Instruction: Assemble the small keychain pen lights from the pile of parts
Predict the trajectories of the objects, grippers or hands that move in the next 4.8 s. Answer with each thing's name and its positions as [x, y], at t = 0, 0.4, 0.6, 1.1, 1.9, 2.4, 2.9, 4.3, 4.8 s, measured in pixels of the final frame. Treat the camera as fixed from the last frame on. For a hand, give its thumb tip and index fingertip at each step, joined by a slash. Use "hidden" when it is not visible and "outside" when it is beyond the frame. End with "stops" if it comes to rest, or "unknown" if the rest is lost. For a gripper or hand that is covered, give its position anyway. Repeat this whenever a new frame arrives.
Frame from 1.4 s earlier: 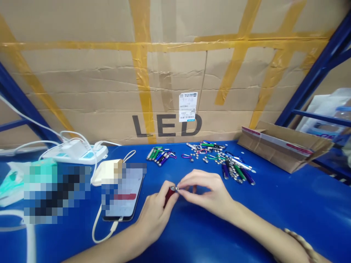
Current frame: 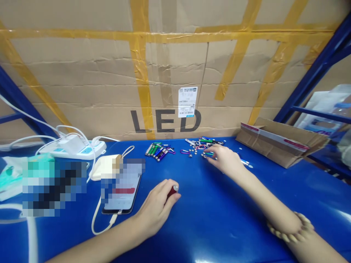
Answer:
silver button battery: hidden hidden hidden hidden [197, 158] [175, 180] [174, 187] hidden hidden
silver button battery: hidden hidden hidden hidden hidden hidden hidden [200, 158] [180, 172]
right hand: [208, 156]/[204, 153] [204, 154]/[203, 154] [202, 157]/[201, 156] [200, 156]/[199, 156] [197, 157]/[197, 159] [181, 179]/[178, 179] [180, 191]/[175, 191] [200, 158]/[201, 158] [181, 174]/[182, 173]

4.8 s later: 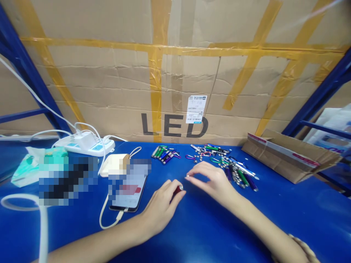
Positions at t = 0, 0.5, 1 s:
silver button battery: [187, 176] [181, 186] [180, 187]
right hand: [189, 177]/[189, 177] [185, 191]/[180, 189] [186, 190]/[179, 191]

